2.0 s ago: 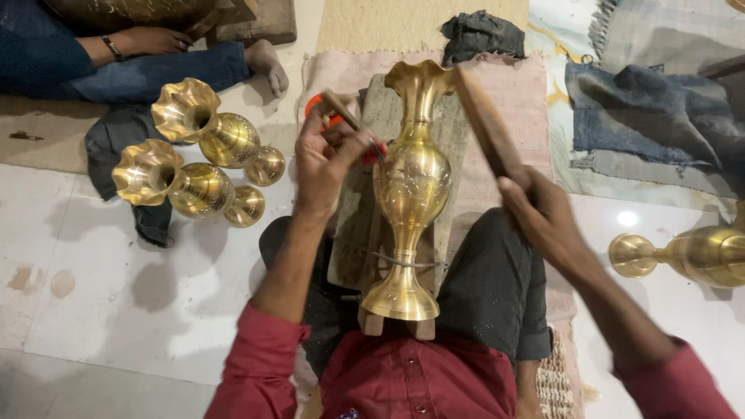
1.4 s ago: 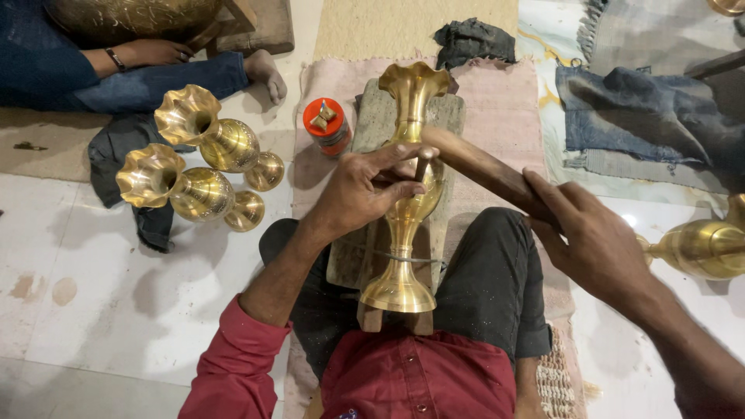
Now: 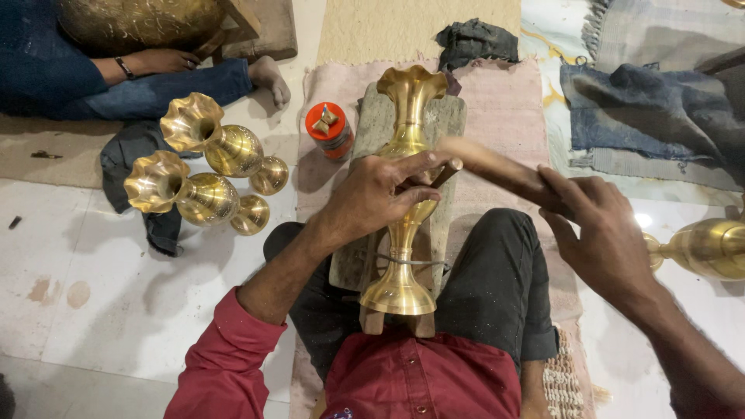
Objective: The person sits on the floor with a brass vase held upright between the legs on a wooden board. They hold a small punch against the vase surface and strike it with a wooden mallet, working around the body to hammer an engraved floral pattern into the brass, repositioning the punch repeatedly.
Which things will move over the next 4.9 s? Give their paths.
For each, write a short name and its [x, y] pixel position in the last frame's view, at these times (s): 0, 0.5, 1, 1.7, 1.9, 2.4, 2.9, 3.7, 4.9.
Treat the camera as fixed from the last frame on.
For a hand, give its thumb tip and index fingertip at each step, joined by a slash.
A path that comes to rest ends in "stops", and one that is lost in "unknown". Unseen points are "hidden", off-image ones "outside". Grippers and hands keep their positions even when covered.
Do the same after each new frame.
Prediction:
wooden mallet: [510, 175] [546, 166] [545, 171] [570, 185] [549, 189] [565, 172] [488, 189] [451, 183] [424, 141]
small metal punch: [442, 177] [453, 173] [446, 173] [429, 185] [421, 182] [415, 182] [405, 176] [346, 179] [339, 168]
left hand: [437, 200]/[449, 152] [435, 191]/[467, 155] [433, 192]/[464, 157] [407, 203]/[442, 166] [405, 203]/[438, 163] [397, 199]/[431, 162] [384, 187]/[420, 159] [349, 199]/[346, 155] [338, 185]/[342, 145]
right hand: [543, 215]/[544, 167] [584, 211]/[591, 148] [576, 218]/[580, 171] [554, 231]/[569, 192] [544, 230]/[557, 185] [523, 228]/[535, 198] [513, 224]/[528, 186] [484, 217]/[467, 181] [485, 174]/[456, 126]

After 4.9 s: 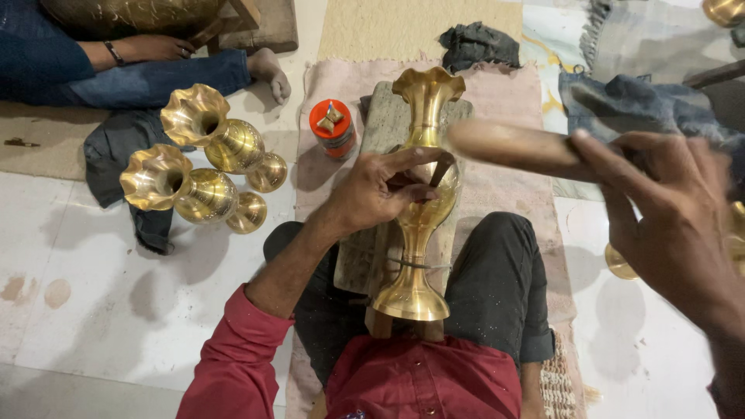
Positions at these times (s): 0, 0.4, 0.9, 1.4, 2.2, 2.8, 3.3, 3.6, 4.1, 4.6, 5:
wooden mallet: [538, 152] [531, 156] [554, 140] [537, 152] [527, 203] [567, 193] [531, 153] [514, 138] [498, 67] [555, 58] [492, 124]
small metal punch: [438, 176] [434, 177] [426, 172] [420, 172] [405, 147] [469, 181] [459, 177] [465, 175] stops
left hand: [431, 192]/[447, 153] [424, 193]/[442, 153] [416, 192]/[436, 150] [412, 193]/[433, 153] [409, 168]/[411, 126] [477, 200]/[465, 159] [470, 197]/[460, 153] [473, 192]/[460, 150] [475, 199]/[464, 157] [473, 201]/[464, 156] [474, 194]/[470, 144]
right hand: [601, 187]/[586, 141] [588, 193]/[568, 155] [575, 190]/[568, 153] [554, 187]/[567, 135] [554, 248]/[553, 198] [601, 239]/[610, 209] [593, 152]/[595, 146] [580, 126]/[575, 123] [545, 128]/[540, 100] [544, 135]/[545, 109] [560, 122]/[551, 109]

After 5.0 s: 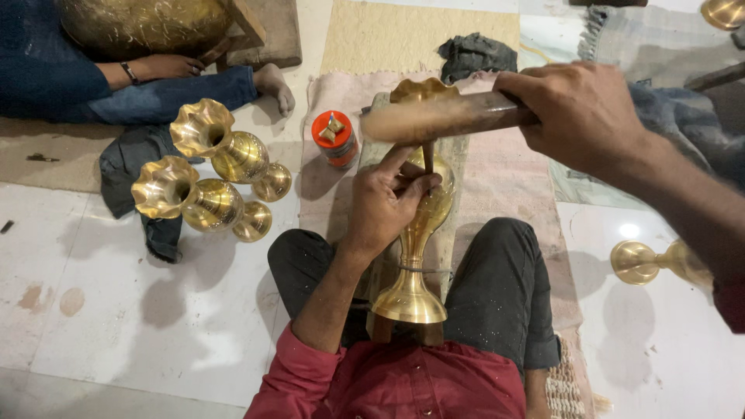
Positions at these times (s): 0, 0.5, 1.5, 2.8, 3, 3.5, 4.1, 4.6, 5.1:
wooden mallet: [454, 116] [454, 105] [459, 115] [473, 80] [454, 105] [517, 87] [481, 121] [499, 115] [540, 85]
small metal punch: [428, 159] [431, 155] [427, 157] [418, 168] [423, 170] [438, 173] [460, 165] [479, 159] [510, 147]
left hand: [436, 177]/[428, 132] [436, 177]/[433, 144] [429, 182]/[427, 131] [422, 190]/[421, 145] [424, 192]/[423, 146] [436, 194]/[442, 147] [456, 191]/[471, 140] [472, 187]/[491, 130] [496, 174]/[527, 123]
right hand: [512, 112]/[505, 101] [502, 117]/[498, 104] [512, 137]/[511, 125] [474, 134]/[474, 111] [482, 141]/[482, 125] [494, 140]/[499, 128] [516, 130]/[527, 129] [543, 130]/[541, 122] [582, 116]/[580, 108]

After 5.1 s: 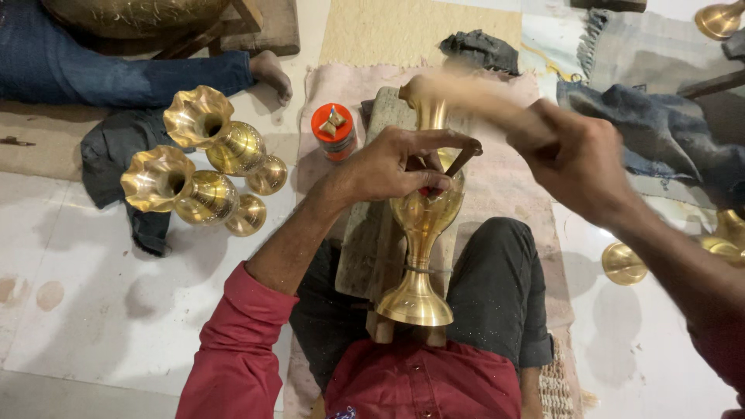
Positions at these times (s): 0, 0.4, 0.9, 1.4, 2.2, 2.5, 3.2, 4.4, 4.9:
wooden mallet: [489, 108] [506, 108] [478, 151] [484, 137] [497, 61] [447, 104] [455, 111] [469, 125] [475, 117]
small metal punch: [459, 163] [457, 172] [453, 183] [424, 139] [426, 141] [431, 144] [436, 150] [448, 160] [445, 158]
left hand: [448, 186]/[473, 143] [443, 192]/[476, 151] [439, 201]/[453, 191] [424, 160]/[435, 121] [425, 169]/[432, 119] [429, 169]/[438, 127] [433, 177]/[449, 123] [438, 180]/[456, 149] [431, 180]/[457, 146]
right hand: [523, 138]/[522, 130] [520, 145]/[525, 140] [513, 153]/[518, 153] [507, 187]/[524, 170] [508, 111]/[512, 106] [501, 119]/[512, 110] [502, 132]/[510, 117] [515, 134]/[514, 133] [522, 143]/[528, 131]

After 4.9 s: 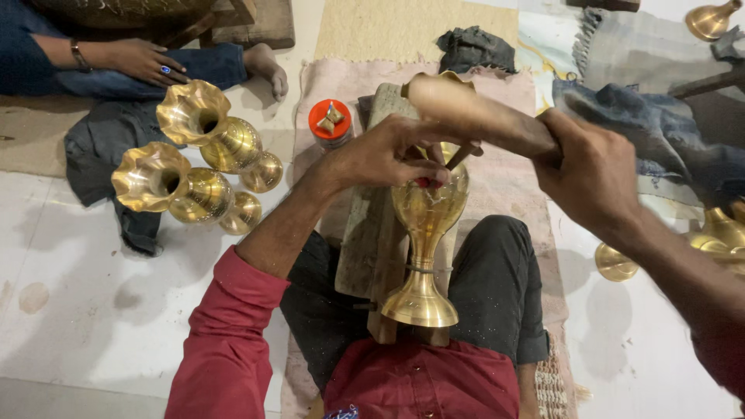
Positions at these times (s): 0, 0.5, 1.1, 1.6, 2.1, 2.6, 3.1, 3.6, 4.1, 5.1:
wooden mallet: [487, 119] [489, 151] [463, 122] [429, 138] [431, 142] [434, 144] [437, 142] [446, 149] [536, 94] [462, 121]
small metal punch: [458, 158] [423, 149] [417, 165] [416, 169] [421, 171] [425, 172] [428, 172] [393, 154] [353, 133] [398, 131]
left hand: [442, 180]/[470, 147] [437, 168]/[430, 141] [437, 174]/[419, 159] [432, 177]/[422, 168] [438, 177]/[429, 171] [442, 178]/[431, 164] [444, 181]/[437, 170] [449, 184]/[446, 175] [372, 137]/[362, 123] [421, 108]/[420, 131]
right hand: [533, 145]/[539, 134] [526, 188]/[546, 172] [544, 121]/[536, 117] [503, 98]/[481, 87] [503, 98]/[497, 92] [510, 106]/[498, 96] [524, 110]/[516, 103] [537, 122]/[530, 120] [515, 161]/[514, 148] [424, 147]/[410, 159]

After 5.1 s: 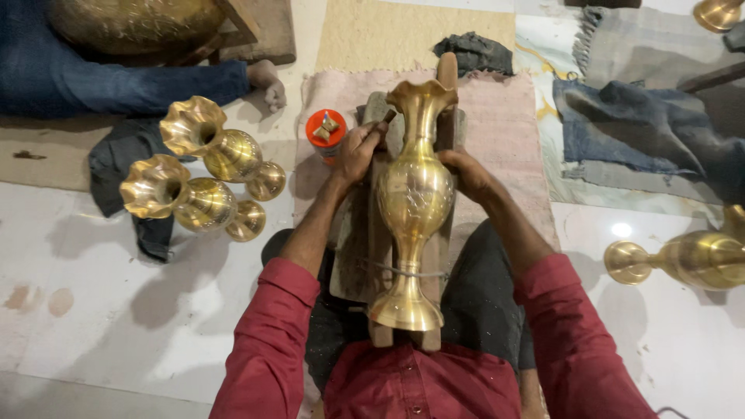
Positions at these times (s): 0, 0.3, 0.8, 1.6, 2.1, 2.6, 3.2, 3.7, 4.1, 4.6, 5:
wooden mallet: [447, 111] [456, 127] [491, 143] [474, 75] [451, 69] [473, 100] [476, 178] [466, 159] [419, 165] [413, 163] [412, 123]
small metal punch: [383, 123] [389, 126] [355, 136] [357, 150] [349, 167] [383, 172] [401, 196] [401, 192] [406, 198] [407, 195] [408, 192]
brass vase with fluted rim: [414, 198] [422, 198] [417, 214] [416, 209] [416, 214] [425, 211] stops
left hand: [404, 98]/[406, 123] [411, 103]/[414, 128] [361, 121]/[379, 135] [371, 152]/[372, 149] [358, 180]/[360, 174] [396, 196]/[398, 175] [418, 208]/[405, 186] [418, 205]/[396, 175] [419, 204]/[406, 192] [420, 205]/[406, 182] [421, 204]/[409, 177]
right hand: [408, 138]/[398, 152] [422, 136]/[407, 147] [452, 168]/[460, 157] [431, 94]/[430, 86] [423, 109]/[439, 82] [453, 144]/[474, 124] [531, 177]/[533, 173] [528, 134]/[522, 123] [486, 122]/[463, 116] [486, 125]/[464, 109] [474, 134]/[464, 112]

